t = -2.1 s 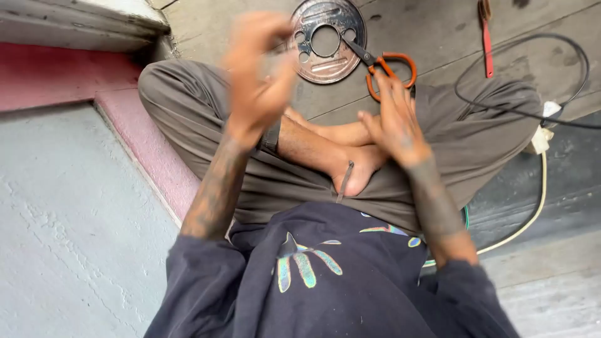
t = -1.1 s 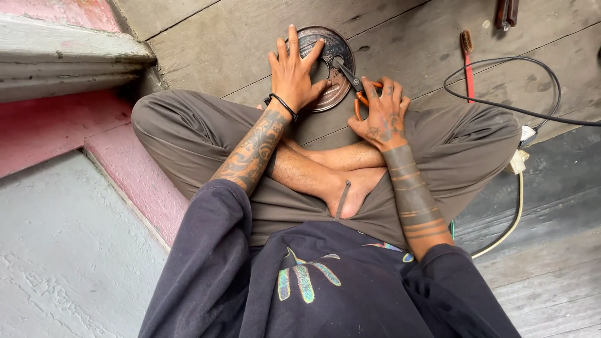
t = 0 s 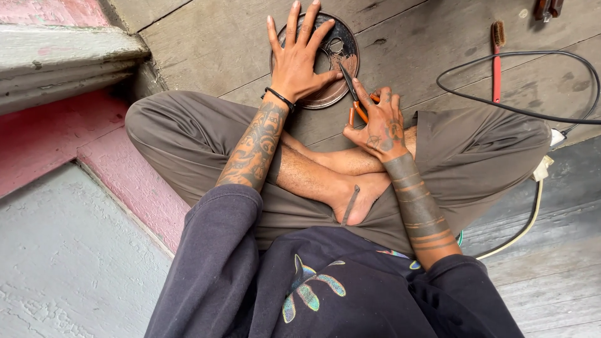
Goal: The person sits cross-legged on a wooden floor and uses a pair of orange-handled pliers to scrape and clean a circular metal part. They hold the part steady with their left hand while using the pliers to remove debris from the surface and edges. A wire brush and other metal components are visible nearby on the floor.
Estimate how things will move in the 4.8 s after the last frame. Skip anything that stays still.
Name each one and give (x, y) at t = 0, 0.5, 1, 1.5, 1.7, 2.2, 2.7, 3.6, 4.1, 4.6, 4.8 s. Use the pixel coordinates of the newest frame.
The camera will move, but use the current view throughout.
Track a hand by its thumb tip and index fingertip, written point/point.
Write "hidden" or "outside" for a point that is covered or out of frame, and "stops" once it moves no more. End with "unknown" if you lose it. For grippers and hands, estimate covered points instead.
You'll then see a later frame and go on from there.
orange-handled scissor-like pliers: (359, 101) (356, 105) (355, 107) (353, 110) (354, 107) (351, 107) (351, 121) (358, 117) stops
round dark metal plate with holes: (315, 60) (314, 61) (313, 60) (312, 63) (313, 65) (311, 67) (311, 69) stops
left hand: (348, 75)/(333, 20) (349, 75)/(332, 21) (346, 76)/(331, 19) (343, 80)/(330, 23) (348, 77)/(330, 24) (347, 74)/(329, 26) (345, 78)/(329, 30) (348, 79)/(331, 32) stops
right hand: (351, 125)/(354, 78) (346, 128)/(352, 80) (346, 126)/(351, 81) (345, 133)/(348, 87) (345, 129)/(350, 83) (343, 130)/(351, 82) (335, 107)/(345, 79) (346, 101)/(345, 81) (345, 101)/(344, 85) (345, 99)/(345, 81) (346, 100)/(345, 80)

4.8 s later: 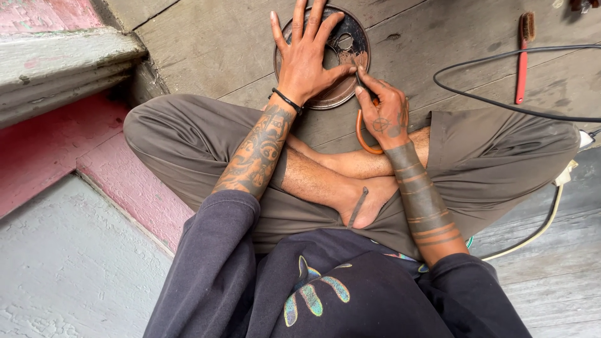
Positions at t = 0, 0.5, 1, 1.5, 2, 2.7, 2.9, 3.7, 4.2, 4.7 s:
orange-handled scissor-like pliers: (370, 109) (372, 112) (369, 110) (368, 108) (366, 106) (371, 102) (377, 95) stops
left hand: (358, 66)/(341, 14) (353, 73)/(340, 15) (350, 71)/(340, 15) (350, 70)/(340, 15) (354, 71)/(340, 14) (348, 70)/(335, 11) (345, 67)/(334, 12) (346, 60)/(338, 11) (353, 58)/(338, 10) (352, 61)/(338, 11)
right hand: (360, 91)/(360, 69) (359, 97)/(357, 74) (356, 93)/(353, 73) (356, 91)/(355, 71) (354, 89)/(354, 71) (355, 87)/(352, 72) (356, 81)/(348, 66) (357, 79)/(349, 59) (357, 77)/(351, 57) (357, 78)/(354, 62)

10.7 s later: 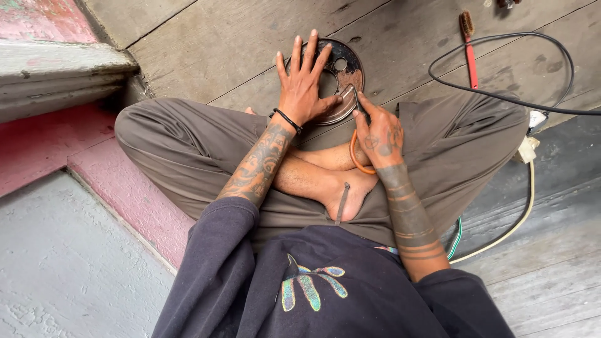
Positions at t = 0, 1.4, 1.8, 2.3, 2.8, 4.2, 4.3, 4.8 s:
orange-handled scissor-like pliers: (363, 128) (398, 94) (393, 113) (419, 86) (395, 98) (390, 116) stops
round dark metal plate with holes: (322, 82) (325, 94) stops
left hand: (338, 100)/(328, 44) (342, 101)/(342, 49) (342, 100)/(336, 51) (342, 104)/(335, 51) (344, 100)/(339, 52) (357, 92)/(346, 49) stops
right hand: (359, 114)/(361, 95) (379, 81)/(372, 57) (375, 92)/(374, 65) (437, 61)/(433, 36) (397, 79)/(386, 58) (365, 103)/(363, 88) (364, 105)/(362, 91) (366, 100)/(364, 87)

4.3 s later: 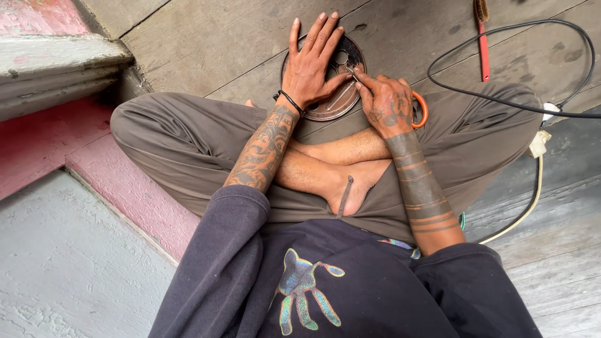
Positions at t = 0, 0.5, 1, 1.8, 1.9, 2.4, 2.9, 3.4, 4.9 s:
orange-handled scissor-like pliers: (387, 97) (385, 96) (383, 97) (384, 92) (383, 93) (382, 95) (387, 93) (378, 89) (369, 87)
round dark metal plate with holes: (324, 76) (323, 78) (322, 78) (322, 75) (321, 75) (322, 79) (319, 78) (315, 77) (313, 66)
left hand: (355, 74)/(342, 26) (358, 74)/(341, 27) (355, 75)/(340, 27) (356, 71)/(341, 24) (355, 71)/(340, 24) (354, 73)/(340, 29) (348, 72)/(338, 27) (346, 82)/(336, 26) (328, 78)/(324, 41)
right hand: (360, 85)/(358, 71) (362, 80)/(360, 66) (361, 81)/(360, 66) (361, 75)/(361, 61) (358, 77)/(358, 62) (359, 80)/(360, 66) (356, 77)/(360, 63) (350, 86)/(350, 61) (359, 111)/(356, 55)

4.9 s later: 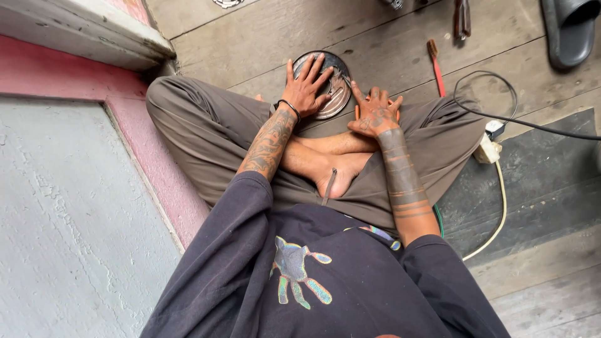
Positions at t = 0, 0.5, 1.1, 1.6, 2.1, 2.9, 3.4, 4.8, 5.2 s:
orange-handled scissor-like pliers: (362, 106) (361, 97) (360, 99) (359, 103) (357, 96) (357, 95) (355, 102) (351, 87) (351, 91)
round dark metal plate with holes: (319, 84) (323, 73) (323, 72) (322, 76) (323, 75) (325, 72) (320, 73) (318, 59) (318, 64)
left hand: (330, 95)/(330, 67) (335, 83)/(333, 54) (349, 73)/(339, 33) (349, 77)/(340, 37) (348, 75)/(340, 37) (349, 72)/(342, 36) (342, 77)/(338, 37) (344, 66)/(339, 21) (344, 69)/(338, 24)
right hand: (353, 125)/(354, 80) (353, 115)/(353, 72) (352, 118)/(350, 74) (351, 122)/(350, 79) (351, 116)/(354, 74) (349, 114)/(355, 73) (344, 120)/(350, 78) (336, 103)/(349, 60) (337, 109)/(350, 67)

